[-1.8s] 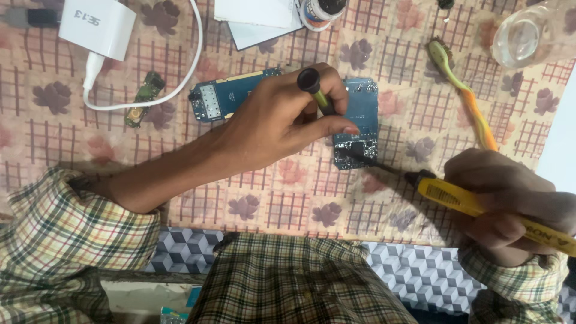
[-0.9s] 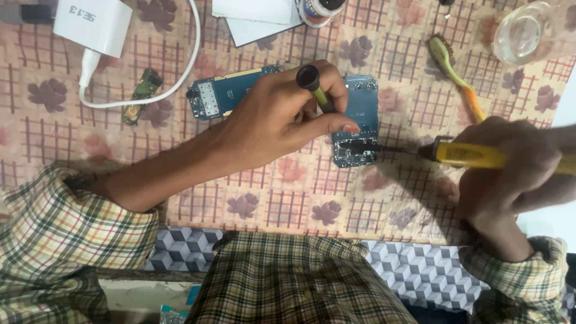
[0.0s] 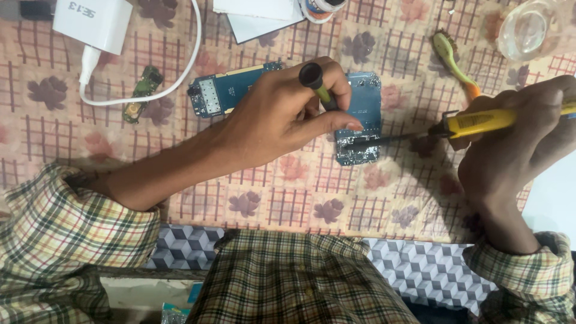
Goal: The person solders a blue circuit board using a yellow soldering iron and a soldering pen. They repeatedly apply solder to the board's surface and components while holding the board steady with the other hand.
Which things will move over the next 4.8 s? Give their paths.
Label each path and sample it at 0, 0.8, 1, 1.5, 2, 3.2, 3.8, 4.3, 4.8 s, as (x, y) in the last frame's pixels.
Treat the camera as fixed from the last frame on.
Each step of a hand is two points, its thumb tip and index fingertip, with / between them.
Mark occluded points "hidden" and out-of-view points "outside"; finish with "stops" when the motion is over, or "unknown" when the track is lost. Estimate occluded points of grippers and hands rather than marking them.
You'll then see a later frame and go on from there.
yellow soldering iron: (481, 121) (463, 186) (458, 198) (463, 194) (475, 174) (478, 182) (479, 175) (486, 183) (485, 183)
right hand: (553, 105)/(504, 112) (461, 207)/(472, 193) (520, 226)/(482, 204) (508, 204)/(473, 180) (463, 178)/(487, 164) (460, 195)/(471, 185) (458, 198)/(468, 190) (459, 203)/(472, 196) (458, 205)/(471, 200)

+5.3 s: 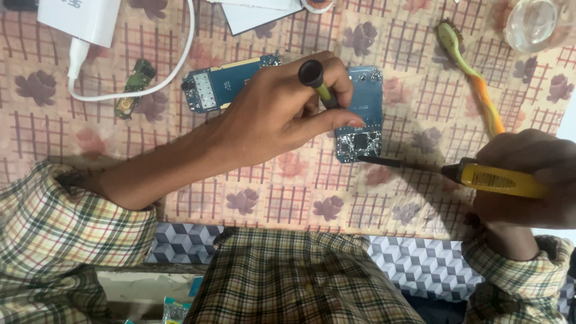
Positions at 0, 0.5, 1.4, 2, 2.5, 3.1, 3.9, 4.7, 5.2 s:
yellow soldering iron: (497, 180) (496, 180) (504, 184) (511, 188) (515, 191) (564, 92) (540, 0) (518, 152) (512, 158)
green and black screwdriver: (321, 89) (323, 90) (321, 89) (321, 90) (321, 90) (324, 92) (326, 96) (319, 75) (317, 76)
left hand: (355, 127)/(335, 107) (356, 128)/(337, 107) (354, 129)/(333, 109) (354, 128)/(334, 110) (353, 128)/(335, 110) (355, 133)/(336, 112) (354, 133)/(338, 111) (357, 113)/(336, 103) (355, 113)/(334, 103)
right hand: (463, 200)/(481, 197) (477, 211)/(476, 194) (472, 205)/(480, 196) (472, 204)/(491, 208) (471, 189)/(494, 194) (481, 142)/(511, 145) (475, 108)/(497, 108) (502, 145)/(510, 145) (500, 163)/(507, 163)

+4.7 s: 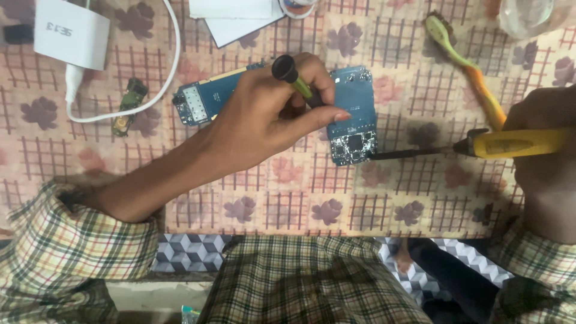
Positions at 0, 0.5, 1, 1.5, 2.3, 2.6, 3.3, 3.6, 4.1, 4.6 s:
yellow soldering iron: (511, 143) (505, 150) (497, 172) (505, 176) (496, 181) (492, 173) (474, 161) (477, 165) (472, 171) (473, 170)
green and black screwdriver: (300, 85) (299, 86) (295, 84) (297, 88) (298, 83) (304, 89) (298, 86) (299, 86) (297, 86) (299, 112)
left hand: (341, 118)/(320, 110) (340, 118)/(318, 110) (335, 115)/(317, 110) (335, 116)/(315, 108) (334, 115)/(316, 110) (336, 120)/(320, 109) (335, 115)/(320, 107) (333, 117)/(321, 108) (333, 111)/(319, 44) (335, 111)/(317, 81)
right hand: (493, 137)/(503, 137) (494, 156)/(502, 155) (499, 170)/(500, 165) (503, 172)/(500, 164) (514, 178)/(500, 167) (519, 165)/(504, 155) (492, 138)/(505, 124) (493, 162)/(501, 151) (491, 161)/(486, 160) (483, 158)/(483, 162)

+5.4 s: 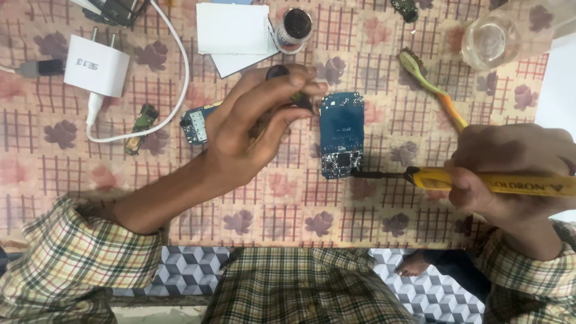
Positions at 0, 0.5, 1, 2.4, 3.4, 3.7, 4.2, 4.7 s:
green and black screwdriver: (290, 90) (292, 100) (296, 101) (324, 95) (323, 93) (323, 93) (325, 92) (327, 97)
left hand: (302, 109)/(295, 79) (292, 104)/(284, 77) (296, 105)/(303, 81) (323, 120)/(323, 97) (321, 117)/(323, 84) (321, 119)/(323, 87) (326, 117)/(329, 85) (324, 122)/(330, 88)
right hand: (457, 174)/(462, 170) (462, 172)/(466, 171) (454, 176)/(467, 173) (455, 178)/(474, 161) (458, 176)/(477, 163) (464, 173)/(479, 167) (456, 175)/(473, 174) (450, 172)/(471, 179)

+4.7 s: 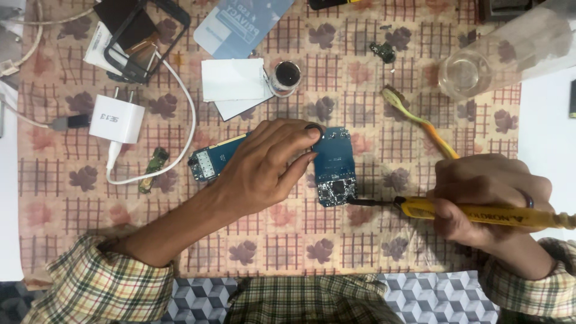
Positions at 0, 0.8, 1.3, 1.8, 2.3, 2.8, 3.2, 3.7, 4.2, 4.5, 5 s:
yellow soldering iron: (430, 209) (432, 212) (434, 215) (443, 220) (435, 219) stops
left hand: (314, 157)/(313, 130) (315, 161)/(314, 131) (316, 157)/(310, 124) (311, 156)/(303, 118) (310, 154)/(304, 112) (310, 154)/(304, 112) (310, 154)/(300, 112) stops
right hand: (431, 196)/(453, 201) (430, 193)/(457, 205) (442, 200)/(465, 213) (451, 205)/(475, 215) (447, 200)/(454, 215) (441, 200)/(447, 208) (448, 198)/(454, 214) (446, 202)/(457, 200) (467, 220)/(453, 211) (469, 221)/(452, 211) (448, 204)/(459, 202)

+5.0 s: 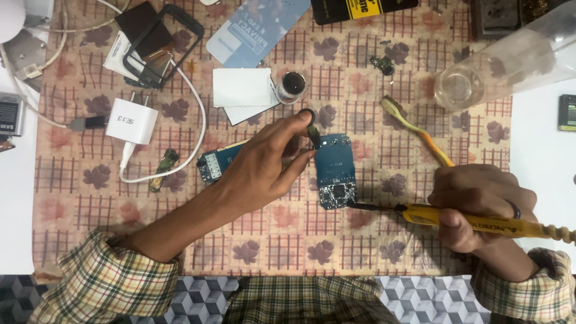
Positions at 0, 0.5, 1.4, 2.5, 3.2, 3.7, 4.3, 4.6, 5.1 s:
yellow soldering iron: (430, 216) (429, 216) (433, 222) (428, 223) (427, 227) (426, 227) (427, 225) (427, 224) (432, 225)
green and black screwdriver: (312, 131) (311, 130) (275, 107) (293, 132) (278, 118) (289, 113) (287, 119) (286, 122) (284, 128)
small round flux jar: (292, 86) (292, 86) (297, 91) (314, 126) (310, 103) (341, 98) (352, 104) stops
white paper card: (241, 87) (241, 87) (241, 87) (241, 87) (241, 87) (241, 87) (241, 87) (241, 87) (258, 83)
left hand: (312, 156)/(303, 114) (312, 154)/(304, 112) (299, 109)/(269, 49) (298, 122)/(319, 112) (301, 116)/(311, 89) (274, 120)/(322, 111) (278, 126)/(323, 100) (275, 131)/(320, 121) (284, 124)/(305, 125)
right hand: (443, 205)/(455, 204) (444, 207)/(456, 201) (455, 222)/(452, 206) (446, 222)/(443, 211) (445, 221)/(443, 214) (440, 220)/(441, 211) (442, 216)/(437, 211) (438, 212)/(436, 210) (445, 213)/(450, 206)

